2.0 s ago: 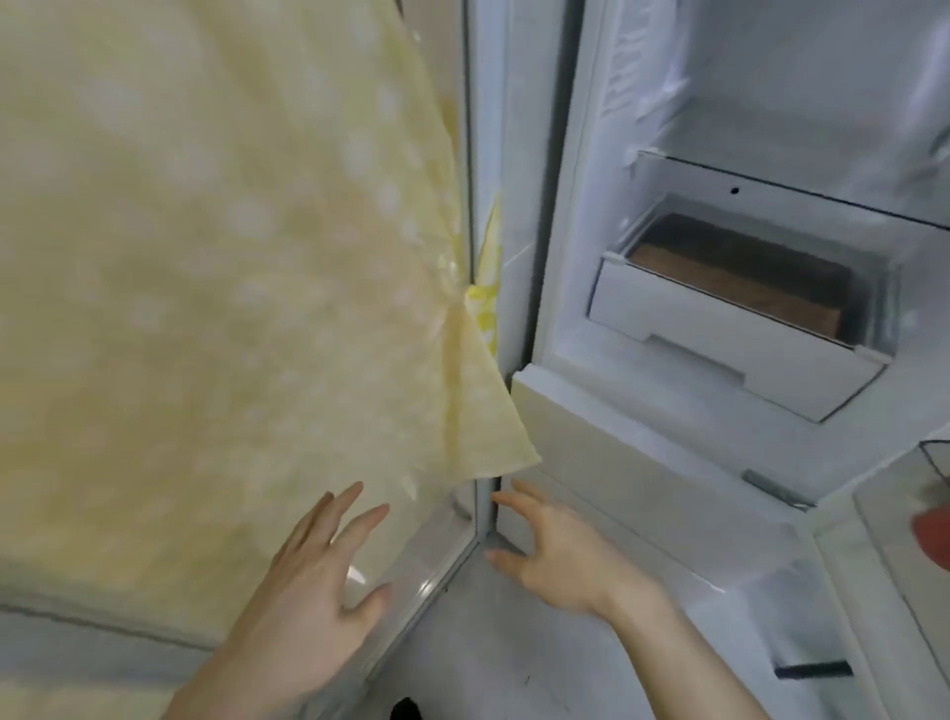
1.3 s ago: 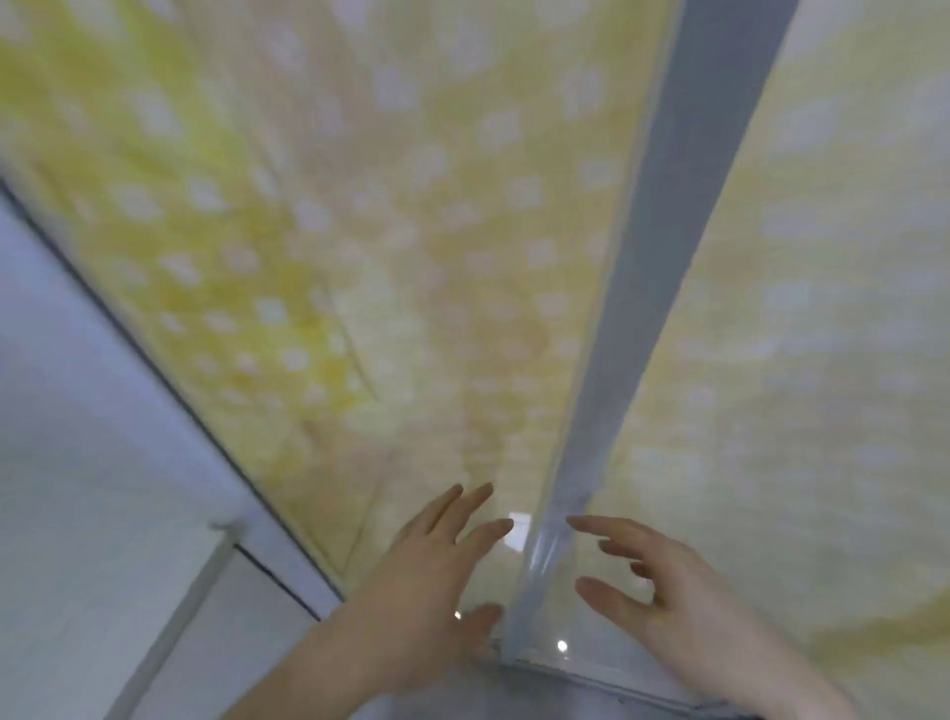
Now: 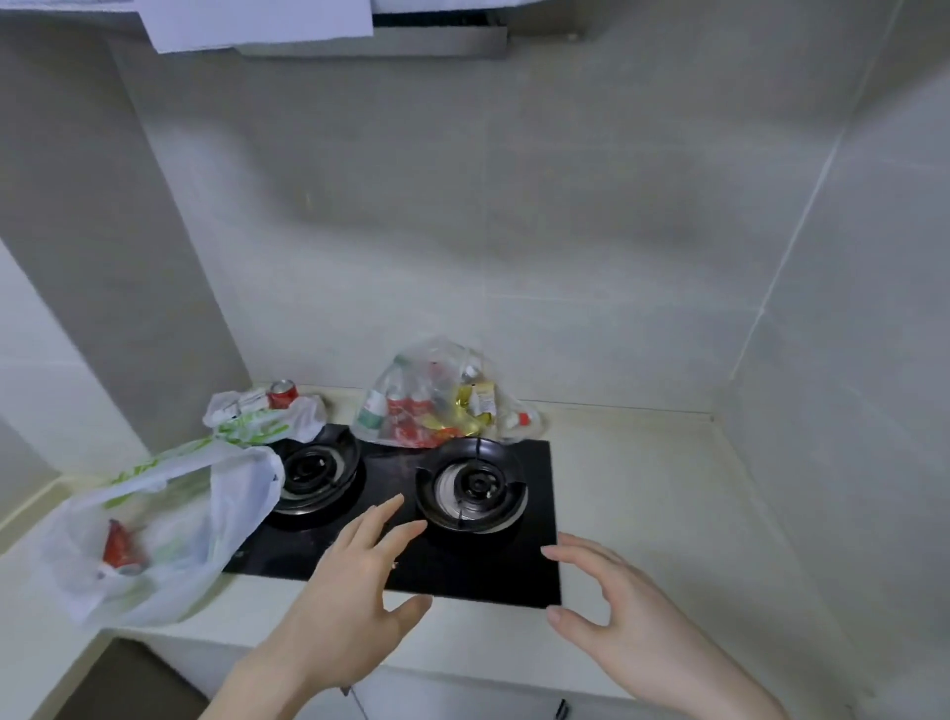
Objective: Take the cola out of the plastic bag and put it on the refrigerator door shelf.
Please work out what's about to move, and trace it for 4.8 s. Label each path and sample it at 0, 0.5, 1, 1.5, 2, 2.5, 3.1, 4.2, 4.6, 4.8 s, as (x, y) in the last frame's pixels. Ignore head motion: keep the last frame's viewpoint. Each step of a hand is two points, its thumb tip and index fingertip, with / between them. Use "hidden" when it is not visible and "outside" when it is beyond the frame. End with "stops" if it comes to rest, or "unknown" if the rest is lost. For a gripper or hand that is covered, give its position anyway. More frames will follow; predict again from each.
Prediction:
red cola can: (119, 546) (119, 546) (119, 546) (119, 546) (123, 552) (137, 509) (119, 465) (242, 442) (341, 461) (394, 512)
red cola can: (282, 395) (282, 395) (282, 395) (282, 395) (282, 395) (282, 395) (275, 391) (333, 445) (400, 484) (455, 540)
left hand: (431, 591)/(425, 513) (299, 578)/(272, 520) (231, 563)/(201, 525) (165, 541)/(139, 524) (138, 532)/(89, 559) (134, 495)/(119, 493) (118, 444)/(96, 437) (220, 405)/(213, 412) (304, 464)/(322, 466) (337, 530)/(387, 507)
right hand: (552, 608)/(542, 549) (422, 506)/(407, 471) (355, 496)/(339, 470) (288, 468)/(285, 449) (273, 465)/(273, 448) (278, 433)/(281, 415) (267, 402)/(276, 387) (315, 447)/(336, 410) (380, 488)/(406, 448) (435, 542)/(463, 498)

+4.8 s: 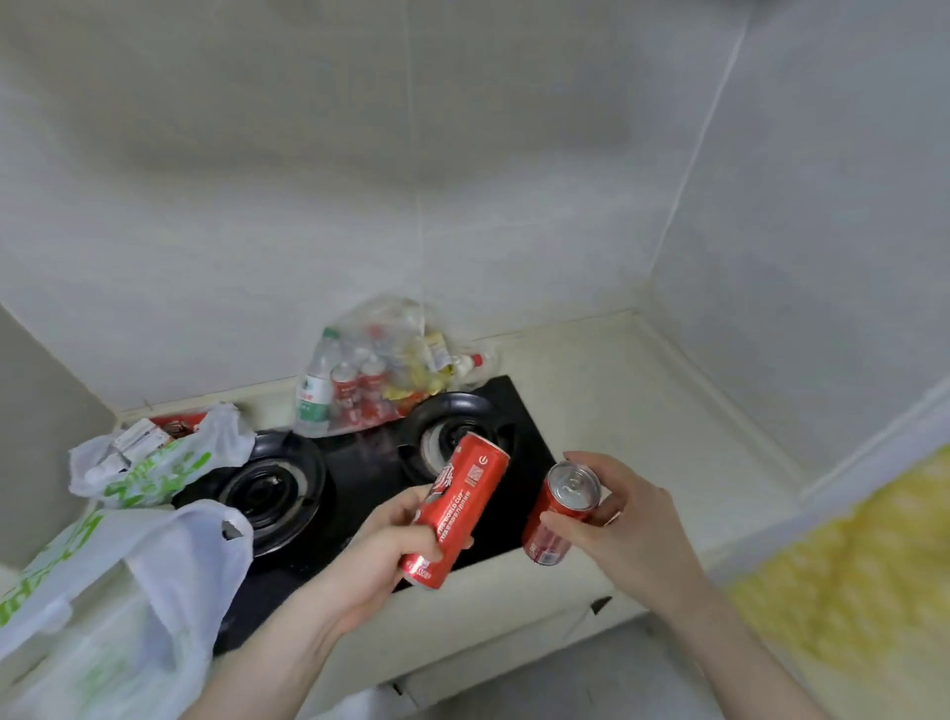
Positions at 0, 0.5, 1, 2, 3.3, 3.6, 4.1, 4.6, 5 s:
red cola can: (456, 509) (769, 582) outside hidden hidden hidden hidden hidden hidden
red cola can: (561, 512) (919, 671) outside hidden hidden hidden hidden hidden hidden
left hand: (440, 563)/(455, 508) (806, 652)/(795, 581) outside unknown
right hand: (549, 524)/(561, 468) (904, 682)/(936, 612) outside unknown

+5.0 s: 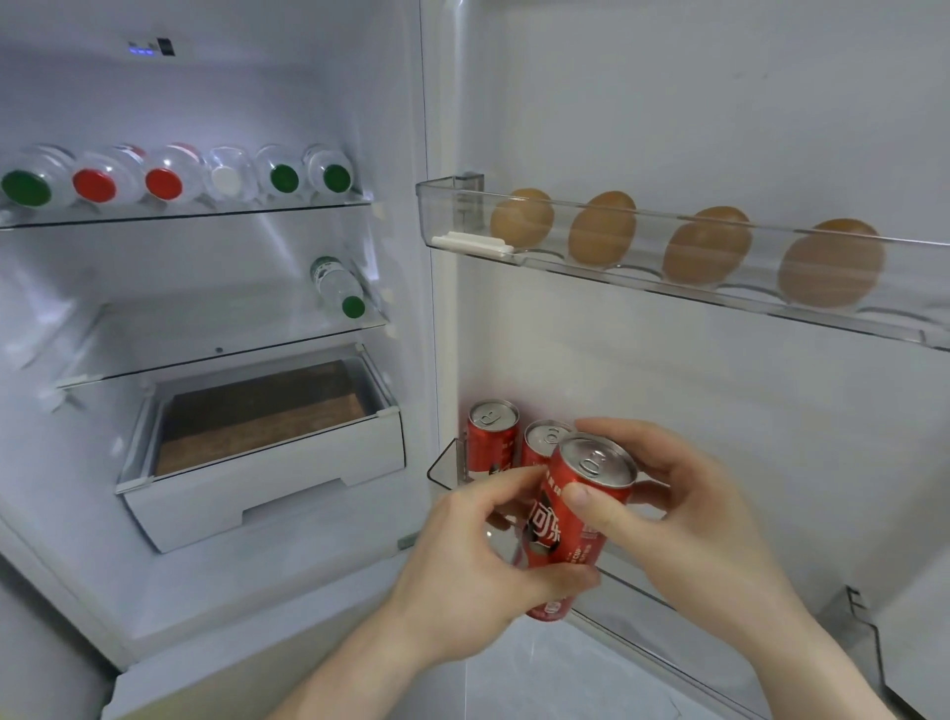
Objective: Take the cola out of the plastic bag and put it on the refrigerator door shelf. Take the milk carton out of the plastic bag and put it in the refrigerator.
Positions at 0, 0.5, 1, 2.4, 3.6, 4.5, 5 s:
red cola can: (572, 523) (617, 489) (598, 502) hidden hidden hidden hidden
left hand: (598, 573)/(583, 485) (507, 577)/(496, 485) (485, 568)/(497, 482) outside unknown
right hand: (578, 503)/(575, 436) (598, 470)/(628, 414) (577, 487)/(597, 448) outside unknown

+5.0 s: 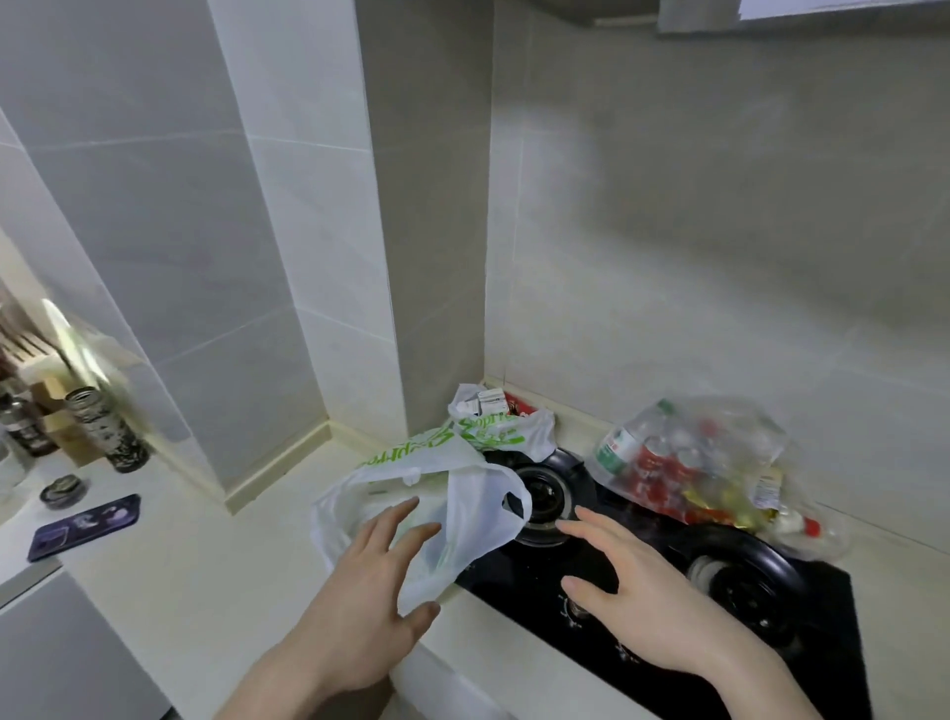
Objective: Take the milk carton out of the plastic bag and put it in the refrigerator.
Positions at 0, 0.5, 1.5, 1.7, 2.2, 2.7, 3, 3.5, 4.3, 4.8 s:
purple and white milk carton: (468, 407) (468, 407) (474, 393) (475, 391) (468, 390) (434, 382) (424, 389) (429, 380) (602, 486) outside
green and white milk carton: (494, 407) (494, 407) (494, 407) (494, 407) (494, 407) (494, 407) (493, 412) (514, 385) (695, 592) outside
left hand: (441, 598)/(442, 514) (450, 499)/(459, 446) (485, 407)/(478, 396) (476, 410)/(475, 399) (473, 403)/(464, 382) (450, 393)/(441, 364) (438, 401)/(433, 370) (441, 394)/(437, 361) (598, 514)/(628, 470) outside
right hand: (564, 574)/(553, 514) (551, 491)/(552, 447) (547, 451)/(564, 425) (554, 462)/(569, 438) (514, 426)/(516, 411) (496, 406)/(484, 391) (501, 421)/(498, 396) (516, 394)/(524, 379) (677, 593)/(713, 567) outside

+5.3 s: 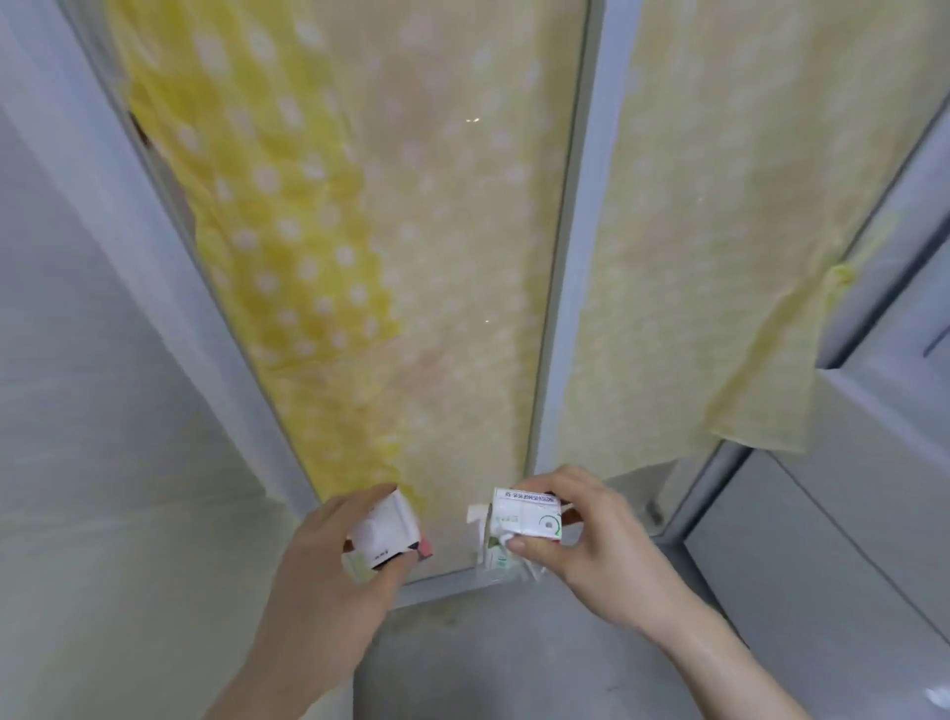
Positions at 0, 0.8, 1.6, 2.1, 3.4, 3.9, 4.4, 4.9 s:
purple and white milk carton: (389, 533) (657, 357) (948, 287) outside outside outside outside outside
green and white milk carton: (521, 528) (790, 415) outside outside outside outside outside outside
left hand: (411, 559)/(399, 491) (657, 387)/(682, 338) (945, 310)/outside outside outside outside outside outside
right hand: (511, 543)/(511, 507) (772, 413)/(804, 388) outside outside outside outside outside outside

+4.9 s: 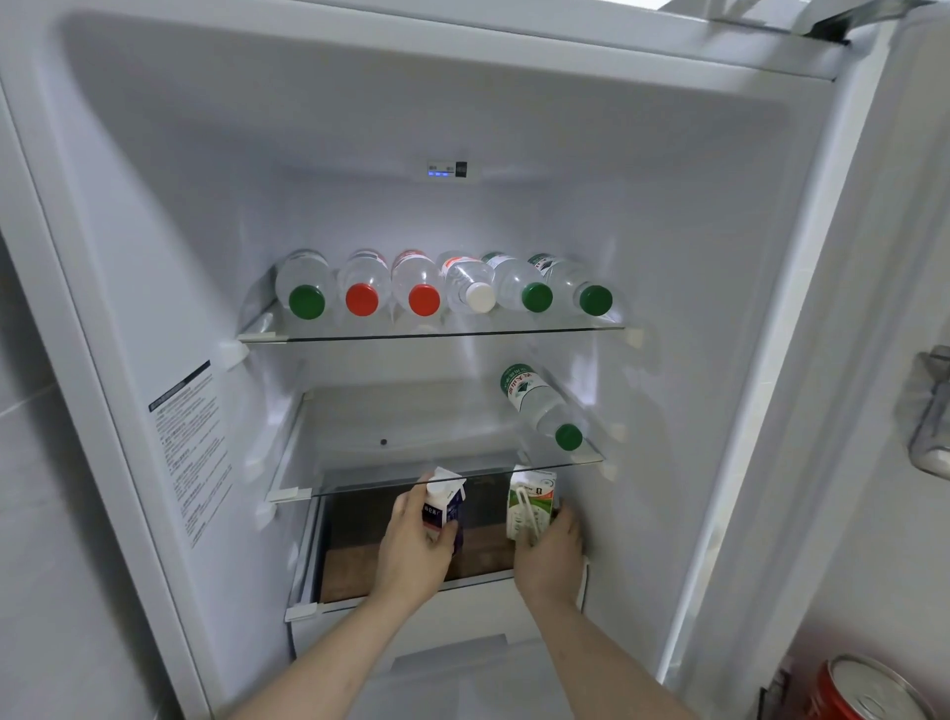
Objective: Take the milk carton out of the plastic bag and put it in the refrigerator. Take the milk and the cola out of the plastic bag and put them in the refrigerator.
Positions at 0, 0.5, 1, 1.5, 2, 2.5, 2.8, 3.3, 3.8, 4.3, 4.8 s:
purple and white milk carton: (444, 505) (468, 490) (488, 489) (490, 490) (491, 495) (491, 495) (491, 495) (491, 495) hidden hidden hidden
left hand: (450, 521)/(431, 471) (464, 507)/(459, 456) (483, 498)/(473, 445) (484, 522)/(474, 468) (476, 570)/(471, 511) (462, 714)/(466, 636) outside unknown
right hand: (516, 535)/(553, 510) (503, 512)/(556, 506) (519, 515)/(563, 495) (526, 553)/(564, 507) (519, 619)/(542, 553) outside/(547, 673) outside outside unknown

